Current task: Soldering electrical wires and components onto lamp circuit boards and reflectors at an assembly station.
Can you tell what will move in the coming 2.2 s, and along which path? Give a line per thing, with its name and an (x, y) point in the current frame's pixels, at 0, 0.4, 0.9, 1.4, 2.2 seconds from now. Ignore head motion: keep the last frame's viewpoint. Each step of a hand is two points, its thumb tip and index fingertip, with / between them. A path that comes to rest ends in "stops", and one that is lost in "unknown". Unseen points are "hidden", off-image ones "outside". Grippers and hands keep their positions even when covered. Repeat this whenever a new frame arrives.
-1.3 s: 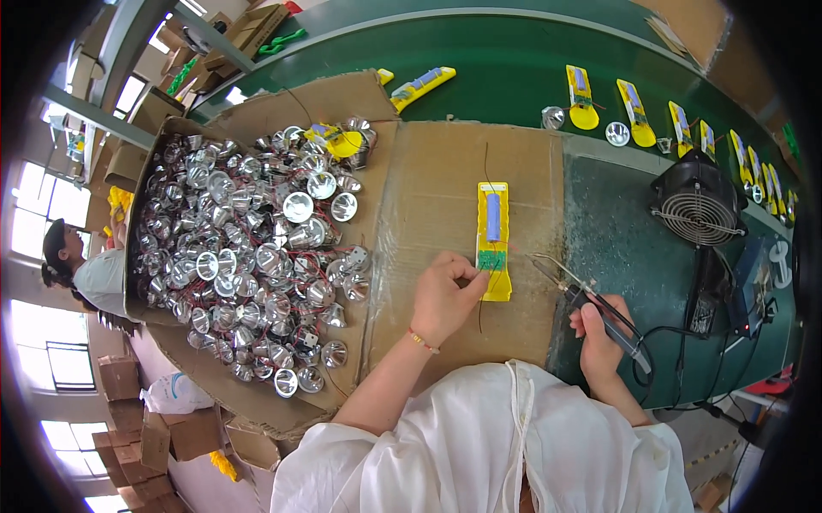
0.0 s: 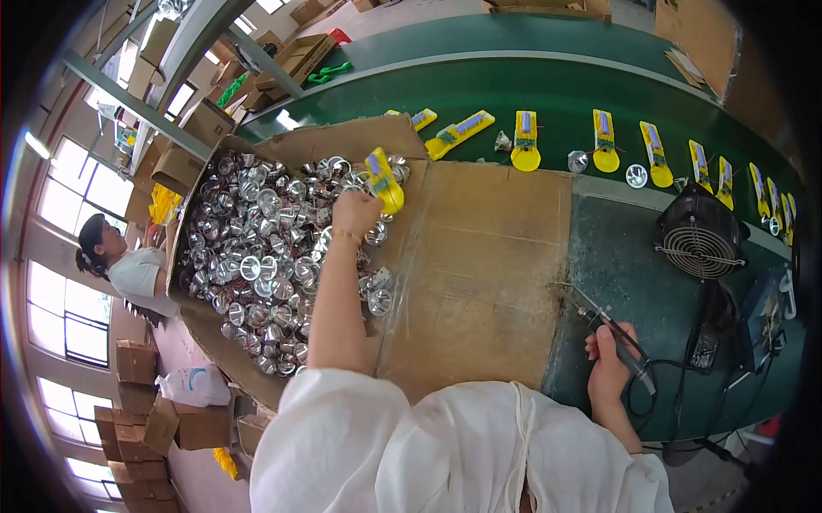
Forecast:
yellow lamp housing with battery and circuit board: (383, 181) (501, 267) stops
soldering iron: (619, 346) (628, 345) (622, 350) (592, 355) (572, 339)
silver reflector cup with wires: hidden hidden (395, 172) (467, 317) hidden
left hand: (379, 202)/(374, 209) (481, 291)/(474, 297) (402, 185)/(396, 183) (470, 291)/(467, 290) (489, 289)/(484, 295)
right hand: (603, 325)/(603, 325) (613, 322)/(612, 323) (606, 325)/(608, 328) (568, 340)/(577, 336) (548, 322)/(554, 321)

